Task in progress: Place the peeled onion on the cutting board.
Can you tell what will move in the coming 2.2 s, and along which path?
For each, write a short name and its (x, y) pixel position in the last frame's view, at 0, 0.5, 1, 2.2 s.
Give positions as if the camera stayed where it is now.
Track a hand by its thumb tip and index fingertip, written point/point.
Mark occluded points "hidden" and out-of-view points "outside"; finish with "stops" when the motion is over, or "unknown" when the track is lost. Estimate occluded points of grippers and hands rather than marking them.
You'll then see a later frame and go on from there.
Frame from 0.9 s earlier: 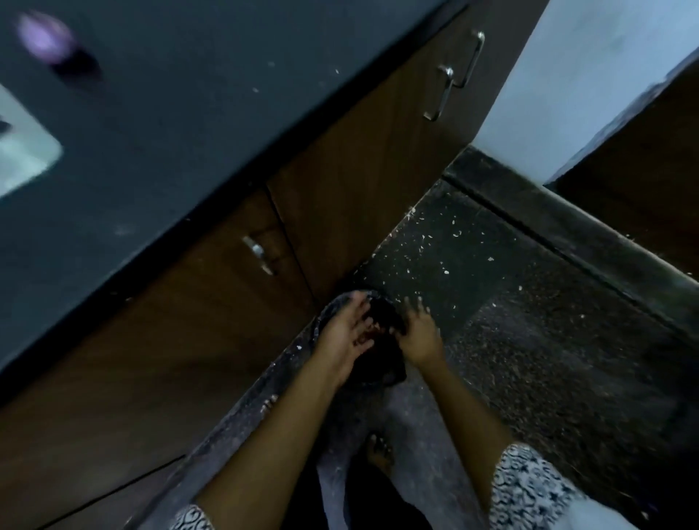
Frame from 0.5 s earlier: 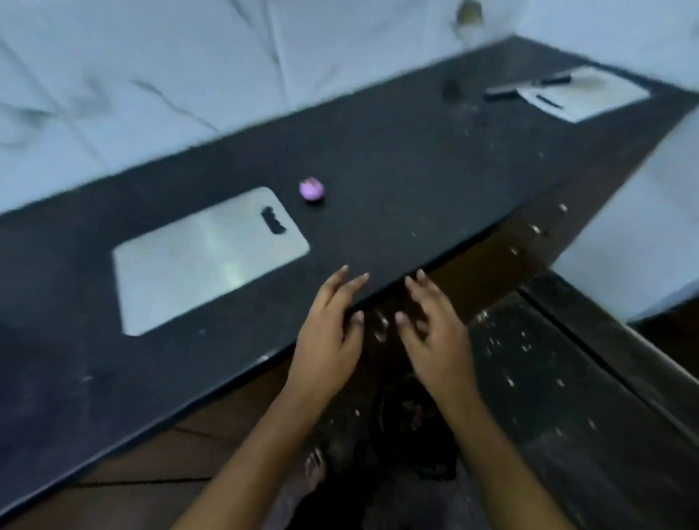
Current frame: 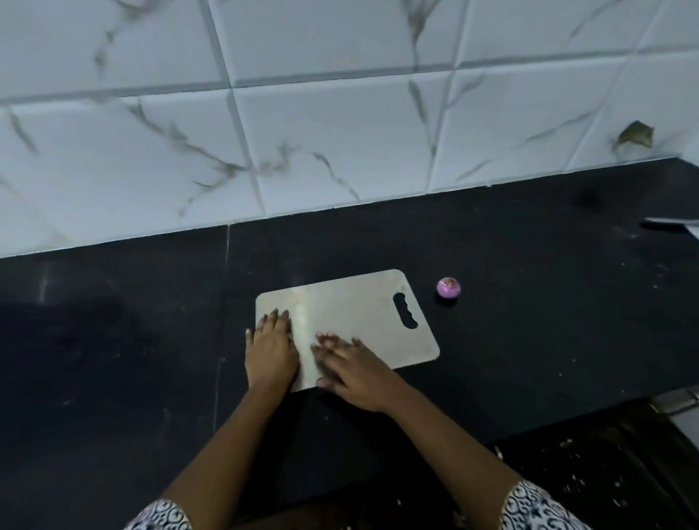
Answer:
left hand: (286, 332)/(283, 309) (288, 325)/(282, 305) (310, 337)/(298, 315) (312, 335)/(299, 313)
right hand: (318, 379)/(313, 341) (382, 290)/(397, 264) (366, 331)/(368, 306) (372, 313)/(373, 291)

